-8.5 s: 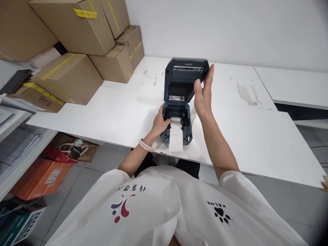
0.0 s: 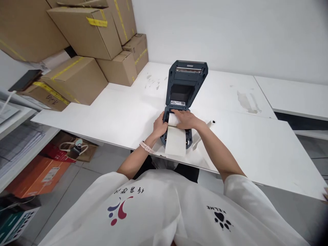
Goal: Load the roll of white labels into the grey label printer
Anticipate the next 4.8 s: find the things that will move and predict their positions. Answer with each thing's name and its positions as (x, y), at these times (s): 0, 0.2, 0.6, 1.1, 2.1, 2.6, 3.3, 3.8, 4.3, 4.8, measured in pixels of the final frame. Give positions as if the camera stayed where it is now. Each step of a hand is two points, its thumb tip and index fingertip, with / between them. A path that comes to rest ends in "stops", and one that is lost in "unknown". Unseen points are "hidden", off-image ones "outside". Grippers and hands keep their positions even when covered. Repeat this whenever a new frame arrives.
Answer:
grey label printer: (179, 109) (179, 108) (179, 108) (178, 108) (178, 109) (179, 108) (179, 108) (179, 109) (181, 121) (178, 124)
large roll of white labels: (174, 120) (175, 121) (219, 105) (208, 108) stops
small, nearly empty label roll: (211, 124) (211, 124) (211, 124) (211, 124) (175, 122) stops
left hand: (166, 124)/(165, 110) (166, 124)/(166, 110) (166, 124)/(166, 110) (167, 124)/(166, 110) (167, 124)/(166, 110) (171, 122)/(166, 110) (172, 122)/(166, 110) (177, 141)/(162, 124) (152, 129)/(157, 125) (172, 131)/(167, 124)
right hand: (178, 127)/(172, 112) (177, 127)/(169, 108) (214, 114)/(214, 94) (214, 119)/(217, 105) (175, 123)/(172, 120) (174, 138)/(168, 132) (167, 154)/(167, 137) (206, 92)/(206, 78) (204, 115)/(194, 108) (186, 135)/(195, 126)

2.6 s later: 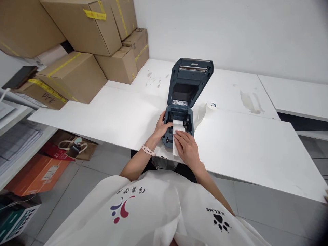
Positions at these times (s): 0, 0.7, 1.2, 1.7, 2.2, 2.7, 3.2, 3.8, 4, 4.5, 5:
grey label printer: (180, 108) (181, 108) (180, 109) (183, 123) (179, 125) (180, 124) (179, 124) (180, 125) (179, 125) (181, 124) (182, 112)
left hand: (172, 123)/(167, 109) (173, 122)/(166, 110) (179, 143)/(162, 124) (153, 130)/(157, 125) (174, 133)/(168, 124) (173, 134)/(167, 125) (166, 141)/(163, 140) (175, 154)/(169, 162) (159, 140)/(159, 148) (162, 133)/(164, 122) (172, 122)/(165, 109)
right hand: (175, 139)/(169, 133) (168, 155)/(168, 138) (211, 92)/(210, 77) (208, 118)/(198, 110) (188, 137)/(197, 127) (188, 138)/(191, 128) (188, 137)/(190, 128) (187, 132)/(195, 123) (183, 130)/(195, 120) (198, 133)/(198, 124) (210, 91)/(206, 80)

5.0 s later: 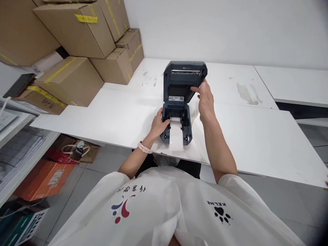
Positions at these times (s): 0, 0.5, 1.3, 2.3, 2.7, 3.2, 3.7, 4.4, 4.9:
large roll of white labels: (207, 102) (207, 102) (207, 102) (201, 98) (174, 115) stops
small, nearly empty label roll: (175, 120) (174, 119) (210, 117) stops
left hand: (169, 118)/(162, 106) (166, 120)/(157, 104) (167, 119)/(159, 104) (166, 119)/(159, 104) (164, 120)/(159, 105) (164, 119)/(161, 106) (165, 118)/(163, 108) (168, 118)/(163, 110) (172, 140)/(161, 124)
right hand: (203, 84)/(199, 74) (176, 118)/(173, 119) (209, 120)/(208, 114) (190, 106)/(189, 97) (175, 121)/(173, 113) (172, 139)/(169, 130) (168, 143)/(168, 131) (167, 146)/(168, 131) unknown

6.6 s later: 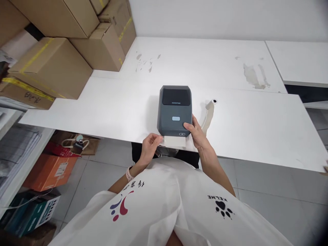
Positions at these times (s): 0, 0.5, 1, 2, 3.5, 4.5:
grey label printer: (175, 111) (175, 111) (176, 111) (176, 97) (175, 93) (176, 93)
large roll of white labels: (174, 106) (174, 106) (174, 106) (174, 106) (207, 88) (206, 89)
small, nearly empty label roll: (212, 103) (212, 103) (212, 103) (212, 103) (212, 103) (172, 104)
left hand: (163, 135)/(161, 137) (168, 137)/(163, 149) (158, 122)/(158, 112) (164, 99)/(156, 83) (163, 112)/(160, 97) (163, 112)/(160, 97)
right hand: (184, 122)/(187, 110) (178, 118)/(193, 104) (190, 117)/(193, 107) (208, 64)/(215, 47) (204, 94)/(205, 79) (173, 106)/(167, 100)

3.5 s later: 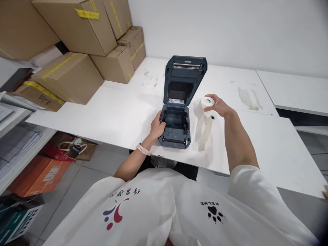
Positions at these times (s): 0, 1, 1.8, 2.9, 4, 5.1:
grey label printer: (177, 107) (177, 108) (177, 107) (177, 107) (177, 124) (176, 123)
small, nearly empty label roll: (210, 120) (173, 117) (173, 122) (174, 123) hidden hidden
left hand: (164, 124)/(162, 110) (164, 123)/(163, 110) (166, 123)/(164, 110) (171, 125)/(162, 113) (152, 129)/(156, 122) (171, 149)/(172, 158)
right hand: (202, 110)/(204, 97) (174, 119)/(169, 113) (172, 147)/(168, 138) (172, 153)/(168, 140) (190, 124)/(190, 109) (184, 132)/(186, 121)

